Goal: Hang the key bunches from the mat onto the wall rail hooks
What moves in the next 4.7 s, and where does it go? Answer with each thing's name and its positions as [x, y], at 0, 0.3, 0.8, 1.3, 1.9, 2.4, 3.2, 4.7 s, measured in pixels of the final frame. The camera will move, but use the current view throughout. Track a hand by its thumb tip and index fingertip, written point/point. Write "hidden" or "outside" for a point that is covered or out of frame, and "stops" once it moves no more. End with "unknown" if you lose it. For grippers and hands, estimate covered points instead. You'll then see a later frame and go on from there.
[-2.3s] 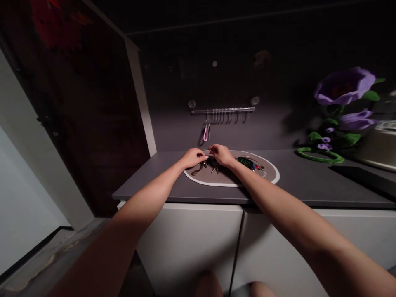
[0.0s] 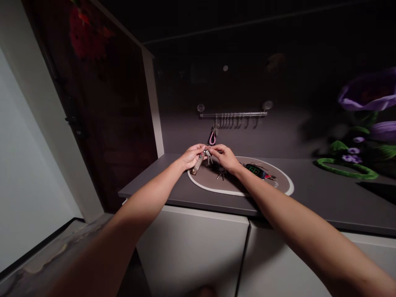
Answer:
key bunch with tan strap: [202, 160] [204, 160] [219, 145] [219, 133] [218, 136] stops
small key bunch with black fob: [213, 165] [213, 165] [213, 165] [213, 165] [213, 165] [213, 165] [214, 165] [215, 158]
left hand: [206, 147]/[206, 147] [211, 147]/[209, 147] [212, 142]/[212, 138] [209, 147]/[211, 148] [207, 147]/[209, 150] [207, 150]/[210, 150] [215, 160]/[217, 160] [212, 150]/[213, 150]
right hand: [210, 149]/[208, 150] [214, 148]/[211, 149] [225, 133]/[222, 135] [226, 121]/[224, 122] [225, 127]/[223, 128] [223, 135]/[226, 131] [223, 157]/[220, 155] [216, 151]/[216, 152]

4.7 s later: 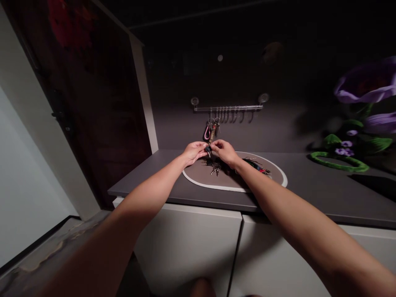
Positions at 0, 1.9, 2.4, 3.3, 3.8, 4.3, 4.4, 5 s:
small key bunch with black fob: [209, 153] hidden [219, 126] stops
left hand: [207, 145]/[207, 145] [210, 151]/[212, 155] [210, 150]/[212, 155] [210, 151]/[213, 151] [209, 157]/[213, 156] [210, 162]/[216, 163] [209, 162]/[214, 163] [207, 159]/[207, 162]

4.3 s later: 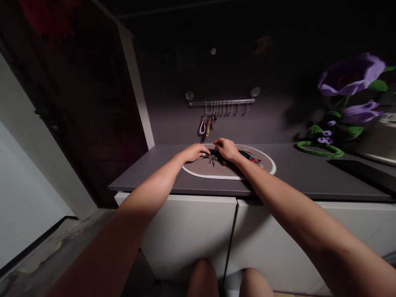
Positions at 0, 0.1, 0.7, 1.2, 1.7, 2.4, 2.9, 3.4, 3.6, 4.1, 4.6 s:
small bunch of dark-headed keys: [205, 155] [205, 155] [205, 155] [205, 151] [205, 147] [208, 145] [216, 133] [219, 119] stops
left hand: [206, 155]/[212, 155] [206, 155]/[211, 155] [204, 152]/[204, 155] [205, 146]/[206, 147] [207, 139]/[205, 140] [208, 140]/[207, 140] [209, 145]/[211, 148] stops
right hand: [217, 146]/[213, 144] [217, 146]/[212, 144] [215, 146]/[211, 144] [211, 146]/[208, 145] [208, 143]/[207, 143] [210, 141]/[210, 142] [217, 129]/[218, 131] [221, 110]/[219, 113] [221, 108]/[219, 111] [221, 113]/[219, 114] unknown

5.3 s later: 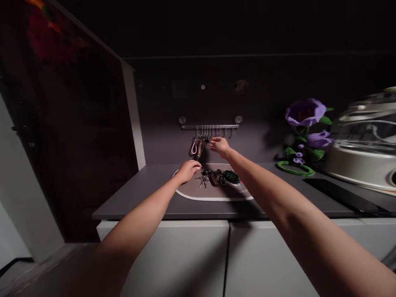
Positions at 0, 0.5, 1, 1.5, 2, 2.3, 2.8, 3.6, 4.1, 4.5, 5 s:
bunch of silver keys: [203, 180] [203, 180] [203, 180] [201, 179] [201, 173] [197, 171] [202, 174] [206, 172] [214, 152] [213, 140] [210, 139]
left hand: [199, 167]/[202, 168] [204, 170]/[206, 171] [203, 176]/[203, 177] [200, 173]/[199, 174] [198, 165]/[196, 166] [196, 161]/[195, 162] [202, 164]/[199, 164] [204, 163]/[202, 164] [200, 165]/[202, 168] stops
right hand: [211, 142]/[211, 140] [212, 155]/[210, 153] [210, 170]/[206, 168] [210, 171]/[206, 169] [208, 170]/[205, 169] [207, 168]/[204, 166] [204, 168]/[202, 167] [208, 165]/[207, 166] [215, 146]/[217, 148] [214, 134]/[214, 136] [212, 132]/[211, 132]

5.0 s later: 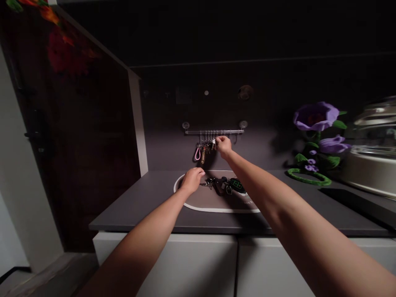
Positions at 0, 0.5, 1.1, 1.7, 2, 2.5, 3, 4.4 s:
left hand: [203, 172]/[205, 176] [203, 173]/[205, 176] [203, 173]/[206, 176] [207, 181]/[210, 181] [206, 183]/[210, 182] [206, 183]/[207, 183] [204, 178]/[204, 180] [208, 172]/[205, 173]
right hand: [216, 138]/[215, 138] [216, 140]/[214, 141] [216, 146]/[217, 143] [216, 158]/[215, 154] [215, 171]/[213, 166] [214, 179]/[210, 178] [213, 180]/[209, 179] unknown

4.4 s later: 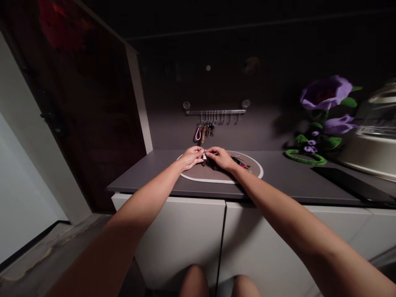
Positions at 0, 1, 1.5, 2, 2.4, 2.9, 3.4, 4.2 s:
small bunch of black and silver keys: [205, 158] [220, 134] [218, 128] stops
left hand: [206, 150]/[203, 151] [211, 140]/[212, 143] [211, 146]/[212, 150] [210, 145]/[211, 149] [209, 145]/[210, 148] [208, 145]/[209, 147] [206, 146]/[208, 148] [206, 157]/[209, 157]

